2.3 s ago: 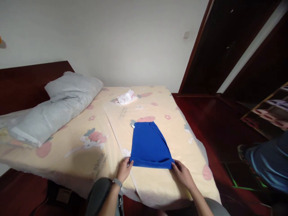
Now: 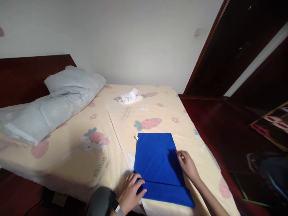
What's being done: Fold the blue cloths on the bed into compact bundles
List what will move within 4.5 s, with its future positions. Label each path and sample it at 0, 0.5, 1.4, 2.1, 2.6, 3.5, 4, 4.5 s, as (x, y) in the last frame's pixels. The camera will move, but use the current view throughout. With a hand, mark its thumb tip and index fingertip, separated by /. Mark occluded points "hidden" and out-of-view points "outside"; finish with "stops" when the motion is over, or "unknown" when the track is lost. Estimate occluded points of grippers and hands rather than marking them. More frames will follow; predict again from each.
blue cloth: (158, 168) (157, 167) (158, 158) (158, 170) (158, 160) (157, 165) (157, 162) (156, 155)
left hand: (145, 188)/(147, 185) (134, 190)/(140, 180) (136, 167)/(133, 176) (132, 187)/(137, 176) (138, 168)/(134, 161) (134, 167)/(131, 172) (134, 173)/(138, 163) (135, 157)/(134, 153)
right hand: (178, 155)/(176, 154) (188, 197)/(182, 184) (182, 172)/(184, 183) (187, 198)/(183, 188) (181, 171)/(180, 164) (183, 175)/(185, 175) (182, 177)/(178, 169) (178, 164)/(178, 157)

